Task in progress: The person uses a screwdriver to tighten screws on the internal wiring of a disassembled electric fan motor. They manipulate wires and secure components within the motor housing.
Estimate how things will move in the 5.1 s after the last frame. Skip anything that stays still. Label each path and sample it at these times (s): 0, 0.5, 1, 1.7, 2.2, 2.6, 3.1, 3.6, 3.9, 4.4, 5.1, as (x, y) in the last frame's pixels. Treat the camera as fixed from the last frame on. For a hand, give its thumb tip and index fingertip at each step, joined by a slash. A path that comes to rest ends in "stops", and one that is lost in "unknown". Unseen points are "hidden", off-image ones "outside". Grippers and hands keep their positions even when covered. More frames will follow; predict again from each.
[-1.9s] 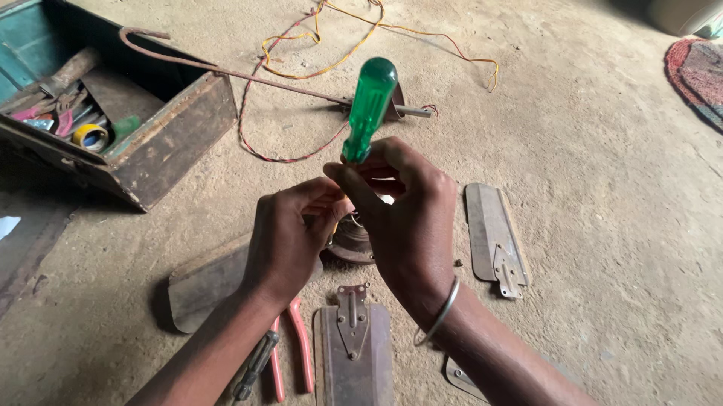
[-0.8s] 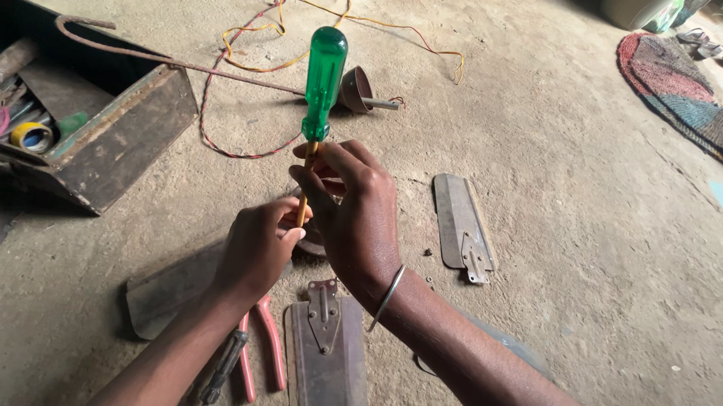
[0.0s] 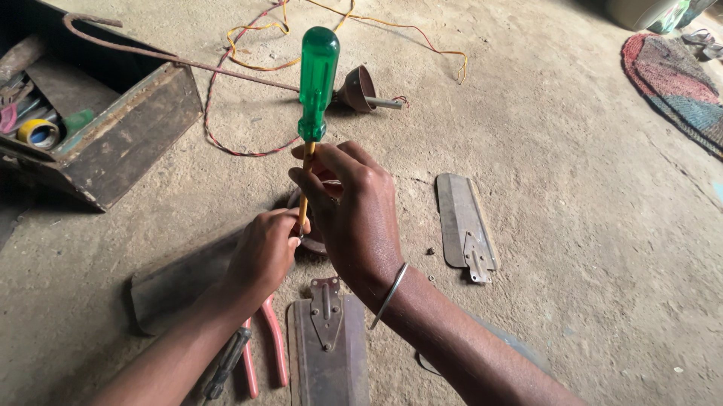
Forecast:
green-handled screwdriver: (312, 133) (314, 133) (324, 133) (322, 133) (322, 136) (320, 132) (325, 133) (326, 131) (327, 130) (356, 105) (353, 105)
small dark screw: (300, 238) (303, 236) (303, 234) (304, 234) (304, 235) (307, 236) hidden hidden hidden (297, 224) (322, 159)
left hand: (299, 238)/(303, 226) (301, 242)/(306, 226) (304, 238)/(302, 221) (304, 239)/(300, 229) (308, 238)/(298, 230) (306, 240)/(302, 229) (307, 238)/(299, 228) (306, 235)/(298, 226) (308, 237)/(298, 228) (295, 226)/(290, 222) (314, 167)/(311, 151)
right hand: (295, 173)/(300, 160) (298, 175)/(317, 161) (310, 179)/(311, 156) (312, 169)/(327, 148) (305, 168)/(329, 153) (311, 169)/(325, 151) (313, 168)/(325, 146) (314, 165)/(320, 145) (314, 168)/(320, 147) (339, 145)/(341, 114) (340, 140)/(339, 130)

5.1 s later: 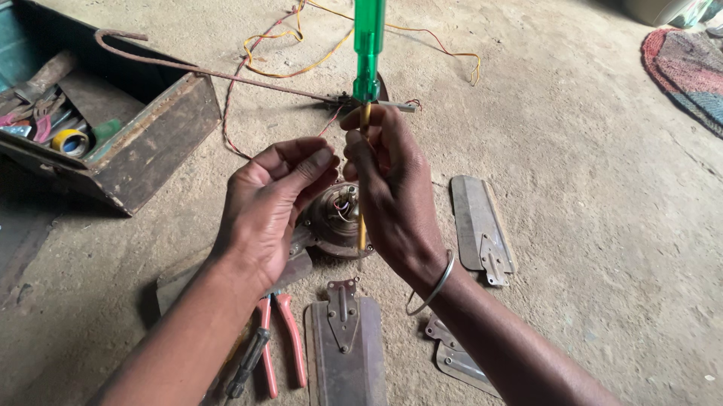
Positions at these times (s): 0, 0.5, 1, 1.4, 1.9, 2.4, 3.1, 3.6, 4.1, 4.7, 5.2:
green-handled screwdriver: (365, 104) (367, 104) (371, 107) (363, 120) (367, 122) (362, 130) (352, 142) (366, 180) (394, 253) (406, 286) (409, 290)
small dark screw: (336, 157) (338, 128) (333, 131) (331, 135) hidden hidden (335, 156) (354, 183) (380, 255) (403, 286) (403, 298)
left hand: (327, 164)/(324, 149) (321, 141)/(324, 126) (319, 139)/(333, 131) (319, 141)/(330, 141) (321, 144)/(331, 149) (321, 150)/(333, 153) (317, 162)/(324, 156) (342, 191)/(346, 187) (369, 254)/(368, 257) (388, 306)/(376, 307) (371, 308)/(382, 306)
right hand: (352, 137)/(351, 129) (349, 126)/(340, 126) (341, 136)/(347, 132) (338, 145)/(347, 133) (338, 151)/(338, 138) (332, 163)/(345, 156) (344, 153)/(347, 148) (360, 188)/(357, 172) (384, 257)/(379, 244) (401, 291)/(395, 288) (406, 294)/(401, 293)

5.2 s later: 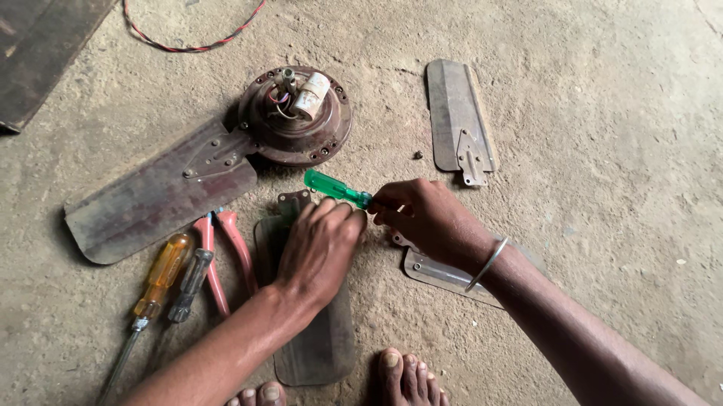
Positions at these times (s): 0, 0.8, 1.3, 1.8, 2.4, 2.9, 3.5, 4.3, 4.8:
green-handled screwdriver: (378, 206) (347, 146) (281, 51) (243, 11) outside outside outside outside outside
small dark screw: (362, 218) (360, 239) stops
left hand: (338, 227)/(350, 225) (327, 171)/(328, 160) (269, 129)/(259, 107) (265, 134)/(256, 118) (258, 131)/(257, 118) (258, 138)/(255, 126) (258, 125)/(252, 114) stops
right hand: (374, 211)/(370, 210) (344, 159)/(338, 152) (279, 75)/(276, 51) (237, 36)/(237, 10) outside outside outside outside outside

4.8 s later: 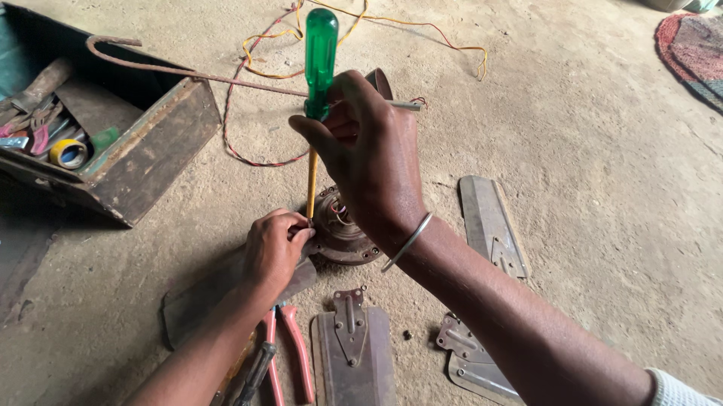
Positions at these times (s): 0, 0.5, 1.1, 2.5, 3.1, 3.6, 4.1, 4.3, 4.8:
green-handled screwdriver: (316, 115) (334, 117) (322, 123) (310, 129) (319, 134) (315, 130) (319, 110) stops
left hand: (311, 229)/(305, 221) (309, 230)/(305, 223) (321, 199)/(319, 191) (319, 208)/(312, 201) (323, 201)/(320, 194) (319, 201)/(316, 190) (314, 196)/(313, 183) (314, 196)/(317, 185) (322, 199)/(318, 187)
right hand: (293, 121)/(323, 107) (317, 121)/(344, 120) (294, 122)/(329, 114) (291, 113)/(323, 90) (306, 114)/(325, 102) (302, 114)/(316, 96) (301, 65)/(298, 72) (298, 50)/(303, 86) (296, 58)/(302, 109)

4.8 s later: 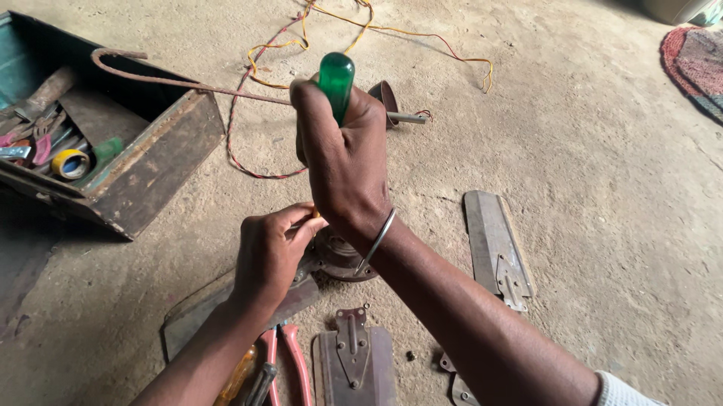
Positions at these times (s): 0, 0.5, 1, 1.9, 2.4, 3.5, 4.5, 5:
green-handled screwdriver: (328, 135) (323, 140) (319, 150) (336, 135) (321, 148) (334, 111) (328, 124) (323, 142)
left hand: (324, 220)/(320, 207) (327, 214)/(318, 209) (318, 187)/(321, 177) (326, 186)/(325, 178) (321, 187)/(315, 174) (311, 187)/(319, 176) (328, 278)/(308, 228) (320, 274)/(306, 233)
right hand: (301, 84)/(305, 135) (300, 93)/(335, 86) (300, 101)/(314, 96) (312, 38)/(325, 100) (289, 122)/(313, 112) (323, 31)/(326, 108) (317, 42)/(311, 109) (314, 47)/(306, 123)

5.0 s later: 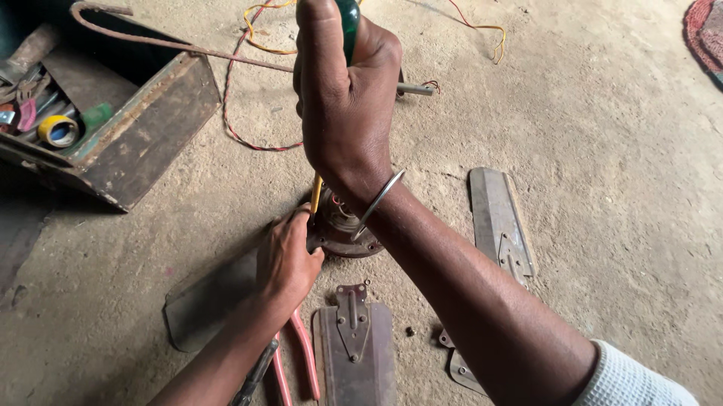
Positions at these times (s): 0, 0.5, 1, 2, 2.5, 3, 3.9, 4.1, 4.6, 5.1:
green-handled screwdriver: (329, 107) (308, 105) (345, 89) (328, 99) (308, 113) (311, 111) (329, 72) (329, 75) (326, 87) (318, 95)
left hand: (321, 251)/(307, 208) (323, 247)/(306, 203) (322, 246)/(307, 204) (314, 224)/(313, 215) (310, 226)/(310, 217) (313, 224)/(310, 207) (314, 218)/(313, 214) (314, 220)/(312, 210) (313, 223)/(311, 213) (326, 212)/(309, 186)
right hand: outside/(310, 85) outside/(293, 81) outside outside/(344, 4) (266, 35)/outside (277, 30)/(296, 42) outside/(280, 23) outside/(283, 33) outside/(272, 40) (280, 25)/(309, 31)

